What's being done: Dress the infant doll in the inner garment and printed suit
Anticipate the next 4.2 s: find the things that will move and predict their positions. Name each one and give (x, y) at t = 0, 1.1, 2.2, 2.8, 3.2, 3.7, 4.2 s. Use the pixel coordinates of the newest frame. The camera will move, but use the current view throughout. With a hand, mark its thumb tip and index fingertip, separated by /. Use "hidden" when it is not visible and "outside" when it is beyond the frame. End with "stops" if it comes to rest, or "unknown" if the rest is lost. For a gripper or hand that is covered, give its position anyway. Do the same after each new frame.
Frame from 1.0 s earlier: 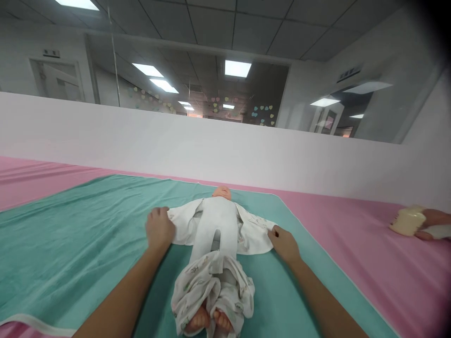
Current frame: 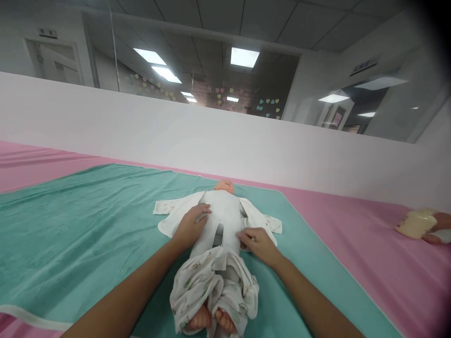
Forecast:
white printed baby pants: (215, 282) (212, 271) (212, 267) (214, 273) (217, 267) (219, 267) (220, 246)
left hand: (205, 217)/(211, 214) (223, 226)/(225, 232) (216, 225)/(214, 228) (220, 230)/(216, 235) (223, 239)/(219, 238) (213, 226)/(208, 226) (210, 199)/(207, 202)
right hand: (240, 233)/(243, 246) (227, 229)/(229, 207) (241, 229)/(239, 217) (225, 256)/(229, 247) (242, 228)/(243, 232) (239, 233)/(231, 212) (237, 206)/(234, 205)

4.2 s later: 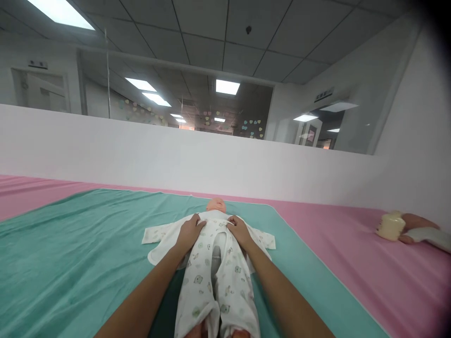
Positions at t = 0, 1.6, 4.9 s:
white printed baby pants: (216, 272) (214, 273) (209, 265)

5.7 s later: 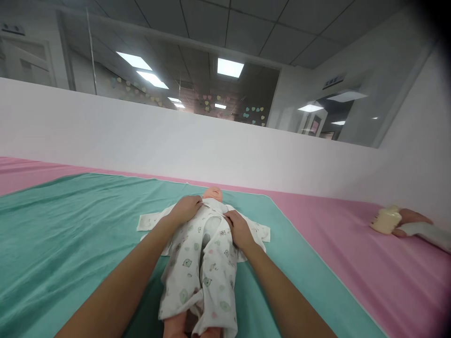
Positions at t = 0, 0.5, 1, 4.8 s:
left hand: (202, 202)/(201, 208) (195, 202)/(197, 206) (189, 229)/(194, 228) (190, 215)/(194, 215)
right hand: (227, 217)/(222, 218) (229, 214)/(228, 218) (226, 231)/(226, 229) (222, 222)/(217, 222)

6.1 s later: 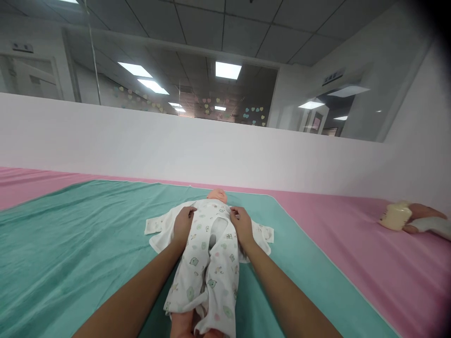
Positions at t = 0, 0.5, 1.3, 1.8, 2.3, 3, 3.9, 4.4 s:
left hand: (192, 213)/(197, 210) (193, 215)/(199, 209) (192, 212)/(197, 208) (187, 211)/(193, 208) (188, 211)/(194, 208) (187, 252)/(189, 251) (178, 313)/(180, 301) (184, 308)/(182, 309)
right hand: (234, 213)/(230, 210) (218, 207)/(220, 208) (213, 201)/(209, 205) (198, 208)/(204, 207) (201, 203)/(201, 204) (196, 326)/(206, 316) (206, 283)/(208, 292) (211, 283)/(212, 293)

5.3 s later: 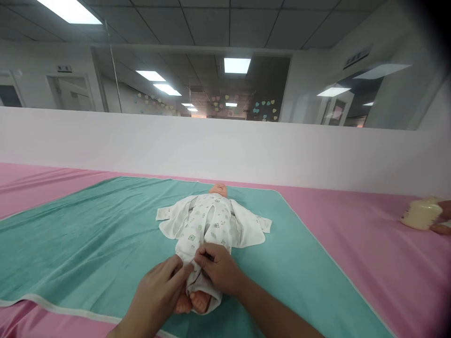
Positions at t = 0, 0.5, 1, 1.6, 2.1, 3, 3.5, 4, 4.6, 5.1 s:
left hand: (183, 277)/(192, 270) (175, 300)/(187, 298) (166, 280)/(171, 275) (155, 295)/(168, 276) (164, 299)/(179, 270) (174, 295)/(174, 267) (172, 302)/(181, 278) (194, 310)/(200, 288) (195, 310)/(192, 303) (183, 289)/(183, 290)
right hand: (197, 258)/(198, 266) (189, 270)/(196, 273) (177, 298)/(194, 290) (193, 286)/(202, 284) (197, 292)/(196, 293) (178, 299)/(183, 295) (190, 267)/(191, 270) (204, 250)/(221, 269) (211, 305)/(212, 295) (210, 287)/(212, 283)

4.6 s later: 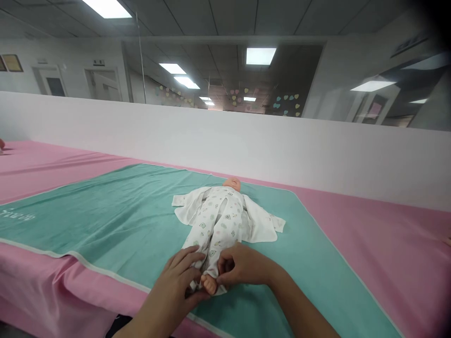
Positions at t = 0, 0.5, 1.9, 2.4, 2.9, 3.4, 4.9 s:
white printed baby pants: (215, 230) (215, 230) (213, 235) (214, 235) (212, 236) (209, 239) (216, 235)
left hand: (204, 289)/(202, 283) (196, 268)/(196, 270) (202, 281)/(207, 286) (202, 286)/(207, 281) (196, 290)/(201, 286) (209, 201)/(213, 198) (215, 213)/(210, 196)
right hand: (220, 288)/(221, 279) (221, 271)/(223, 268) (234, 224)/(226, 227) (221, 237)/(214, 240) (230, 227)/(232, 210) (224, 204)/(224, 195) (229, 191)/(235, 195)

